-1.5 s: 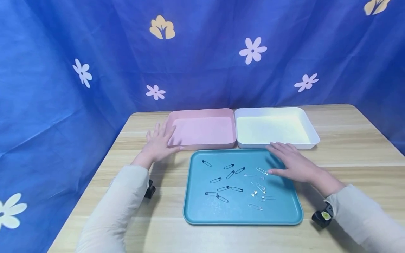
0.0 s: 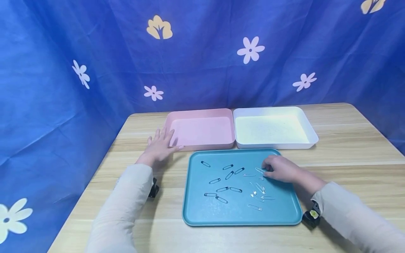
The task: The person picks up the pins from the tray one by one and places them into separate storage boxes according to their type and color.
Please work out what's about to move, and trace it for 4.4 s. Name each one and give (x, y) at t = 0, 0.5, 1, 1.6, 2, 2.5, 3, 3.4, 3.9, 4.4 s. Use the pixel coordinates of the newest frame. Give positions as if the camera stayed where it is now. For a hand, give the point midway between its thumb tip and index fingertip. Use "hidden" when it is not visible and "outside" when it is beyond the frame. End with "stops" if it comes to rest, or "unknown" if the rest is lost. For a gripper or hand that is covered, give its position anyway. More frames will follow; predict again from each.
silver safety pin: (260, 171) (260, 171) (261, 170) (261, 167) (261, 167) (262, 165) (262, 164) (261, 162) (258, 155) (251, 147)
right hand: (253, 173) (254, 172) (256, 173) (257, 170) (257, 169) (257, 167) (257, 165) (256, 163) (252, 157) (244, 149)

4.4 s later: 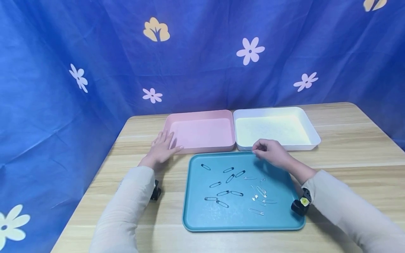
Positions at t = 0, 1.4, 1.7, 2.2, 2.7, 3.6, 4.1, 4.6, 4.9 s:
silver safety pin: (249, 150) (226, 133) (222, 131) (217, 130) (211, 131) (206, 136) stops
right hand: (243, 151) (219, 135) (216, 133) (211, 131) (204, 132) (200, 139) (201, 141) (200, 140) (201, 136)

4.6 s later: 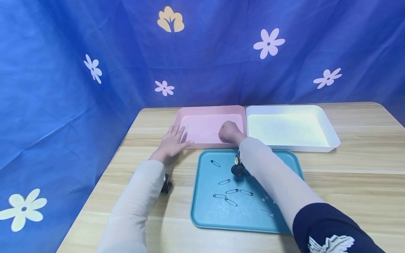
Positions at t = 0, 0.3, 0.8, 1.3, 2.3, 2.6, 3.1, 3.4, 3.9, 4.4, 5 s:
right hand: (211, 136) (212, 132) (214, 130) (222, 135) (244, 153) (251, 158) (259, 161) (260, 163) (262, 170) (264, 173) (269, 177)

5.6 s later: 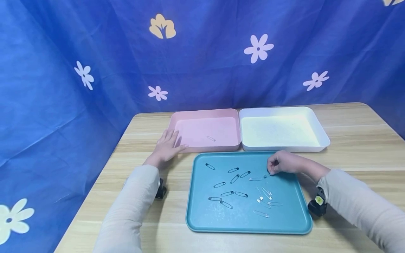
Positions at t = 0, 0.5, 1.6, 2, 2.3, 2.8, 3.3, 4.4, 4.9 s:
silver safety pin: (267, 175) (260, 165) (235, 148) (230, 139) (227, 136) (222, 132) (217, 130) (214, 134) (214, 135)
right hand: (261, 174) (252, 164) (228, 149) (223, 141) (221, 137) (215, 133) (210, 133) (206, 136) (205, 135)

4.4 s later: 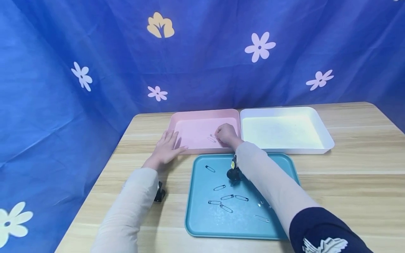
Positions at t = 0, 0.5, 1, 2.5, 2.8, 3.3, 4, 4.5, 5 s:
right hand: (206, 137) (205, 136) (204, 135) (216, 141) (219, 147) (229, 157) (241, 172) (246, 178) (248, 184)

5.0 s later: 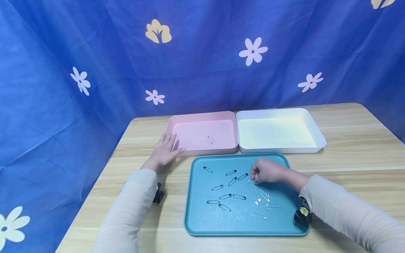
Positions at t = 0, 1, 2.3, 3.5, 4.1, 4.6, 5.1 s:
silver safety pin: (252, 182) (250, 179) (228, 144) (215, 133) (213, 133) stops
right hand: (244, 182) (242, 179) (219, 146) (208, 135) stops

